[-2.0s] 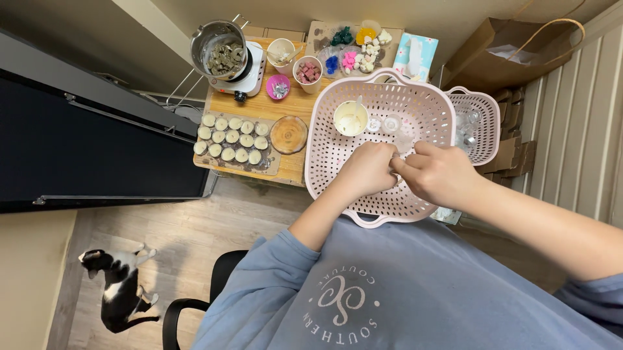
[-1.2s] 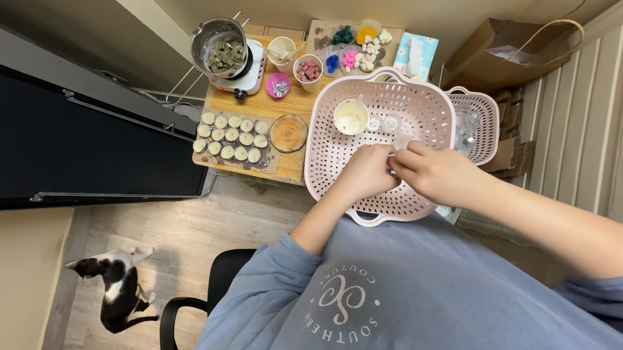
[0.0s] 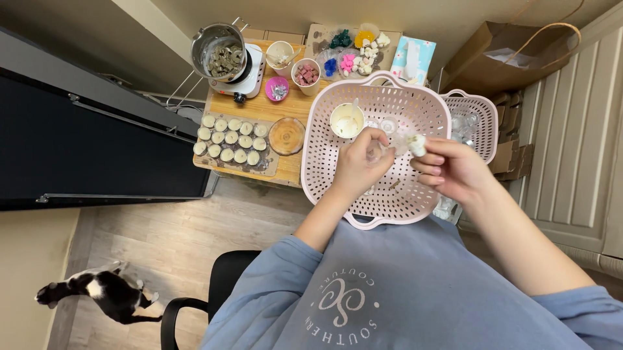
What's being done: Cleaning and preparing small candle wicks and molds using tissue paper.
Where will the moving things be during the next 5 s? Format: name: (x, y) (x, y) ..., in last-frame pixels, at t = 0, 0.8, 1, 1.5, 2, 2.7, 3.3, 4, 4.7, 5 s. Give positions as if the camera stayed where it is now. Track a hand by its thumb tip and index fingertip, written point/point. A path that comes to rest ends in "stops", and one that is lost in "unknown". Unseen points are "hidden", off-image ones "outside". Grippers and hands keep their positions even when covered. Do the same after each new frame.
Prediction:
crumpled white tissue: (417, 145) (431, 143) (405, 161) (399, 172) (392, 170) (431, 145) (416, 165) (397, 178) (431, 149) (436, 145)
clear plastic tealight cup: (376, 151) (389, 153) (397, 159) hidden hidden (390, 151) (388, 160) (383, 157) (379, 154) (368, 186)
left hand: (390, 150)/(381, 142) (402, 167)/(405, 147) (404, 168)/(413, 142) (403, 166)/(402, 149) (394, 154)/(400, 145) (410, 165)/(396, 135) (414, 171)/(400, 144) (395, 165)/(402, 157) (406, 160)/(389, 146) (380, 183)/(377, 169)
right hand: (429, 141)/(426, 149) (441, 149)/(438, 139) (438, 172)/(409, 152) (405, 177)/(403, 188) (402, 167)/(403, 169) (446, 147)/(432, 136) (428, 171)/(423, 155) (401, 170)/(393, 175) (439, 146)/(432, 146) (448, 140)/(435, 139)

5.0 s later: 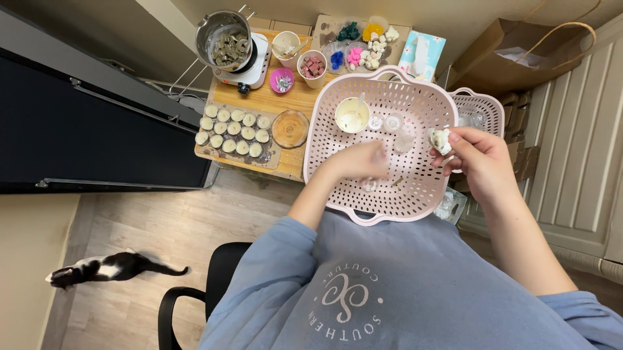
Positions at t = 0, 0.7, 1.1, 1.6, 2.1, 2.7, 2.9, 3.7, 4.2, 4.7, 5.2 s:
crumpled white tissue: (441, 141) (426, 144) (427, 146) (400, 149) (399, 163) (431, 136) (418, 130) (400, 139) (412, 125) (408, 134) (404, 134)
clear plastic tealight cup: (404, 142) (390, 154) (386, 155) (397, 155) (395, 153) (392, 151) (392, 150) (398, 156) (402, 138) (401, 143) (394, 141)
left hand: (382, 178)/(380, 164) (402, 171)/(402, 139) (409, 175)/(399, 153) (405, 167)/(401, 152) (396, 151)/(398, 143) (406, 164)/(388, 134) (410, 164)/(389, 136) (399, 169)/(391, 141) (408, 153)/(404, 122) (407, 157)/(399, 145) (406, 140)/(391, 127)
right hand: (453, 136)/(440, 135) (440, 134)/(417, 129) (434, 145)/(427, 138) (415, 168)/(409, 157) (404, 153)/(404, 166) (446, 130)/(430, 132) (424, 140)/(424, 129) (403, 151)/(401, 140) (412, 135)/(418, 115) (414, 140)/(410, 125) (405, 141)/(404, 124)

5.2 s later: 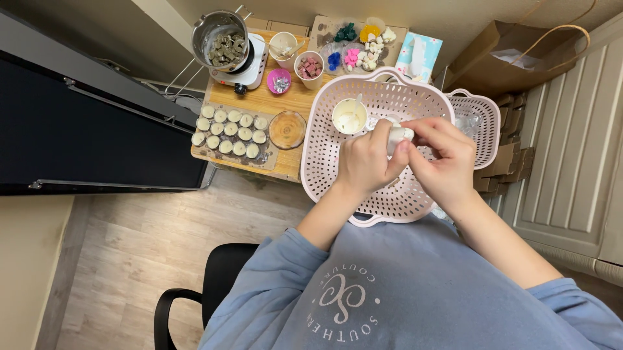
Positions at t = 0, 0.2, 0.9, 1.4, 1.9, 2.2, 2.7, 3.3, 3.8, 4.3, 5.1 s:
crumpled white tissue: (405, 134) (410, 133) (404, 128) (400, 124) (389, 128) (384, 126) (381, 131) (385, 132) (387, 131) (391, 132) (421, 139)
clear plastic tealight cup: (396, 142) (402, 141) (395, 132) (388, 129) (381, 123) (381, 124) (380, 127) (379, 129) (378, 128) (378, 133) (368, 143)
left hand: (407, 140)/(392, 128) (414, 143)/(395, 127) (404, 136)/(391, 130) (401, 137)/(389, 120) (378, 133)/(372, 120) (377, 130)/(369, 125) (373, 135)/(363, 135) (376, 140)/(363, 137) (375, 140)/(363, 137) (381, 154)/(374, 124) (382, 160)/(385, 135)
right hand: (406, 142)/(405, 124) (414, 140)/(412, 121) (402, 135)/(403, 121) (399, 131)/(399, 117) (383, 130)/(391, 119) (383, 127)/(385, 118) (382, 133)/(382, 123) (382, 135)/(388, 125) (383, 135)/(388, 126) (388, 134)/(392, 127) (415, 143)/(426, 126)

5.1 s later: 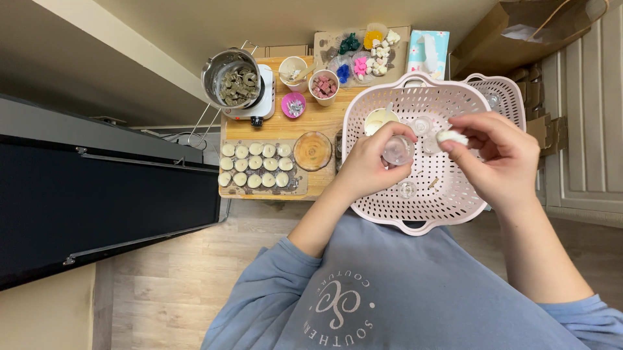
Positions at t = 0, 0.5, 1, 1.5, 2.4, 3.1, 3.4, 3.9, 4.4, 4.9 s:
crumpled white tissue: (451, 138) (430, 151) (413, 162) (399, 171) (499, 151) (499, 144) (481, 142) (442, 149) (447, 145) (422, 161)
clear plastic tealight cup: (407, 190) (407, 190) (407, 190) (407, 190) (407, 190) (407, 190) (398, 187) (431, 172) (441, 182) (437, 177)
clear plastic tealight cup: (396, 151) (405, 163) hidden hidden (441, 132) (432, 128) stops
left hand: (412, 164)/(411, 139) (415, 175)/(409, 151) (398, 169)/(398, 152) (397, 159)/(394, 152) (439, 144)/(433, 116) (422, 149)/(406, 121) (387, 197)/(389, 171) (422, 178)/(421, 154) (444, 180)/(428, 153) (438, 173)/(429, 151)
right hand: (445, 143)/(454, 124) (433, 171)/(405, 153) (418, 169)/(395, 150) (399, 168)/(397, 170) (515, 145)/(498, 148) (512, 134)/(497, 138) (491, 132)/(476, 136) (454, 144)/(439, 141) (459, 149)/(450, 134) (436, 170)/(435, 156)

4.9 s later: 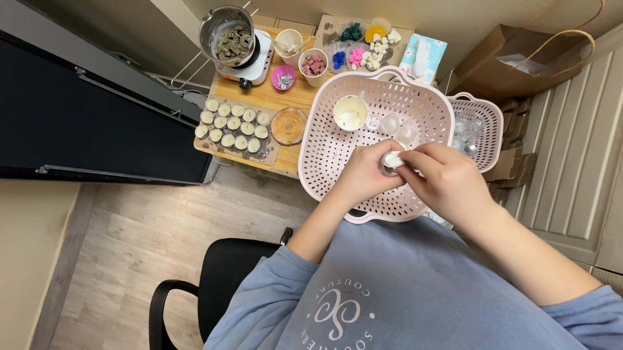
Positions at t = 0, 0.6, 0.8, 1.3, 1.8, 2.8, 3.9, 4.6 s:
crumpled white tissue: (392, 158) (385, 165) (383, 164) (379, 154) hidden hidden (426, 156) (374, 152)
clear plastic tealight cup: (389, 165) hidden hidden hidden hidden hidden (359, 139) (362, 145)
left hand: (407, 177)/(404, 154) (390, 165)/(390, 153) (390, 168)/(391, 157) (382, 156)/(380, 150) (381, 159)/(375, 155) (364, 154)/(366, 150) (385, 174)/(389, 148) (388, 182)/(392, 163)
right hand: (403, 170)/(404, 157) (388, 170)/(384, 164) (403, 173)/(399, 168) (381, 157)/(377, 150) (384, 163)/(381, 152) (364, 156)/(362, 151) (432, 157)/(422, 155) (393, 175)/(374, 151)

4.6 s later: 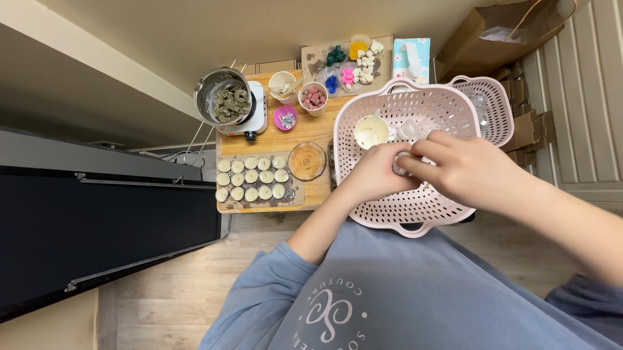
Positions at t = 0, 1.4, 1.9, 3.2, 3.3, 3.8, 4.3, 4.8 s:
crumpled white tissue: (402, 160) (407, 172) (444, 151) (450, 154) (444, 158) (428, 162) (430, 152) (442, 150)
clear plastic tealight cup: (402, 163) hidden (397, 162) (412, 157) (411, 152) (418, 158) (433, 171) (424, 157)
left hand: (421, 183)/(417, 164) (404, 160)/(407, 155) (426, 169)/(398, 144) (407, 147)/(422, 149) (410, 146)/(424, 142) (410, 147)/(418, 145) (419, 168)/(420, 161) (416, 155)/(414, 145)
right hand: (427, 177)/(402, 160) (411, 170)/(419, 178) (452, 144)/(434, 150) (452, 151)/(447, 141) (451, 157)/(442, 142) (439, 161)/(437, 153) (443, 155)/(441, 147) (450, 146)/(448, 138)

